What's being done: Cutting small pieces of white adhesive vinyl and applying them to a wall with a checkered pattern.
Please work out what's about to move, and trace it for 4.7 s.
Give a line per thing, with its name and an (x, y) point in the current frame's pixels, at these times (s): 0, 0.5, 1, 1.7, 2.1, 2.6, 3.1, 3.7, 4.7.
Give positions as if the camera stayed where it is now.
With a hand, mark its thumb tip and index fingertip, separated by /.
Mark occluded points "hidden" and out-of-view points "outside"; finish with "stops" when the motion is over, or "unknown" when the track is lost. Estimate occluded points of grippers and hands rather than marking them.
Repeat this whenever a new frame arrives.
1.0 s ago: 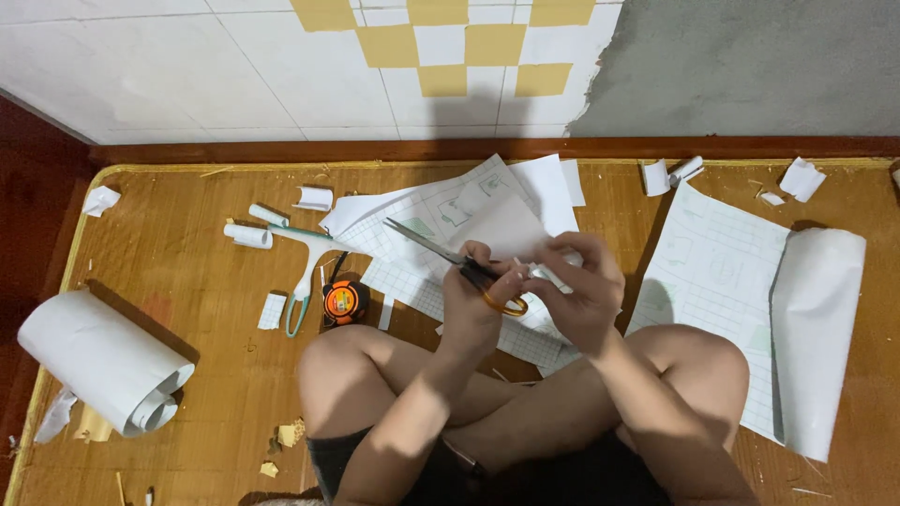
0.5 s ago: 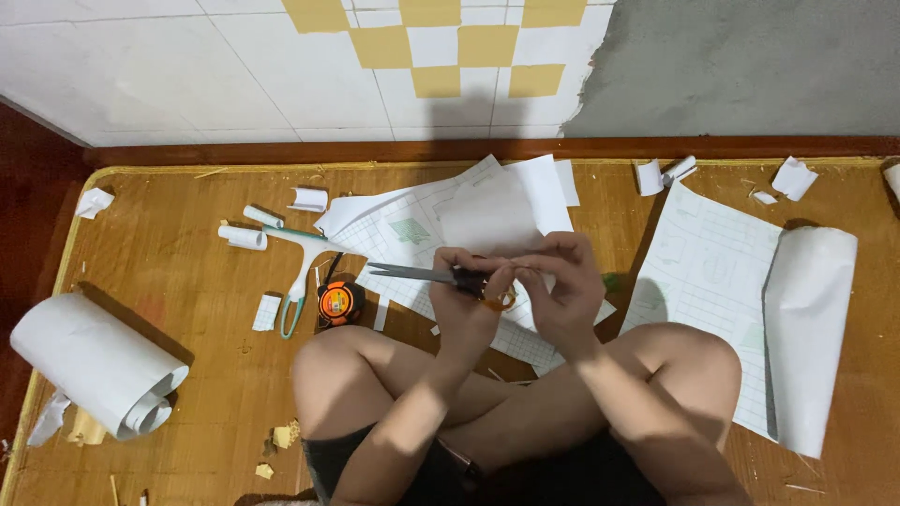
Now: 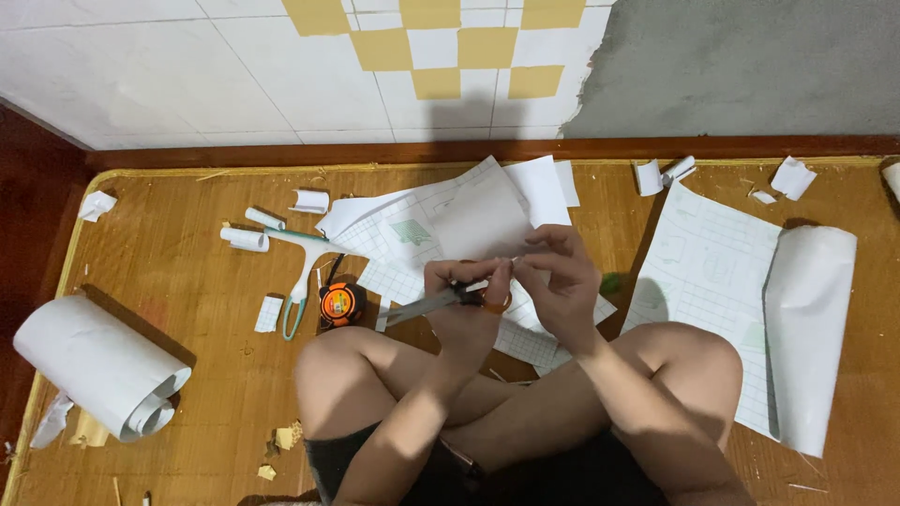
scissors with orange and black handles: (453, 295) (453, 295) (434, 297) outside (391, 444) (334, 372) (350, 330) (279, 212) (259, 224)
small white vinyl piece: (482, 222) (478, 223) (483, 215) (755, 415) (565, 271) (266, 213) (374, 269) (454, 103) (393, 186)
left hand: (507, 265)/(470, 277) (514, 268)/(481, 266) (507, 269)/(471, 281) outside (637, 432)/(571, 365) (398, 282)/(383, 281) (376, 262)/(370, 261) (312, 207)/(299, 206) (335, 194)/(288, 176)
right hand: (513, 263)/(514, 264) (506, 261)/(513, 262) (498, 283)/(510, 263) outside (623, 442)/(685, 412) (390, 269)/(403, 255) (383, 250)/(380, 262) (489, 142)/(510, 56) (470, 157)/(464, 65)

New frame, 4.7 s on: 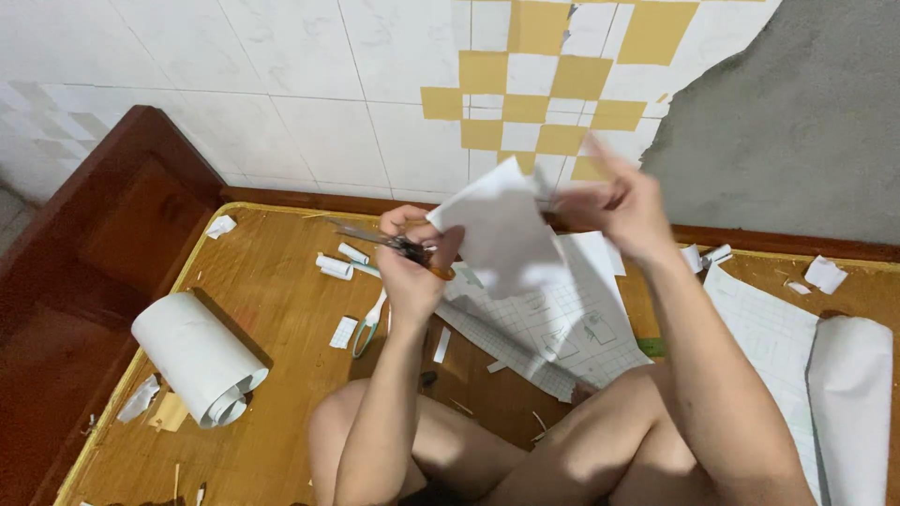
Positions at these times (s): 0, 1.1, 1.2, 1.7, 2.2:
scissors with orange and black handles: (398, 246) (413, 238) (382, 244) (472, 310) (474, 310)
small white vinyl piece: (502, 232) (539, 253) (570, 256) (568, 278) (565, 280)
left hand: (458, 232)/(426, 215) (457, 255)/(436, 217) (419, 264)/(410, 232) (454, 359)/(483, 311) (482, 344)/(467, 335)
right hand: (563, 219)/(569, 154) (560, 239)/(552, 204) (593, 230)/(590, 189) (584, 270)/(568, 219) (573, 287)/(558, 234)

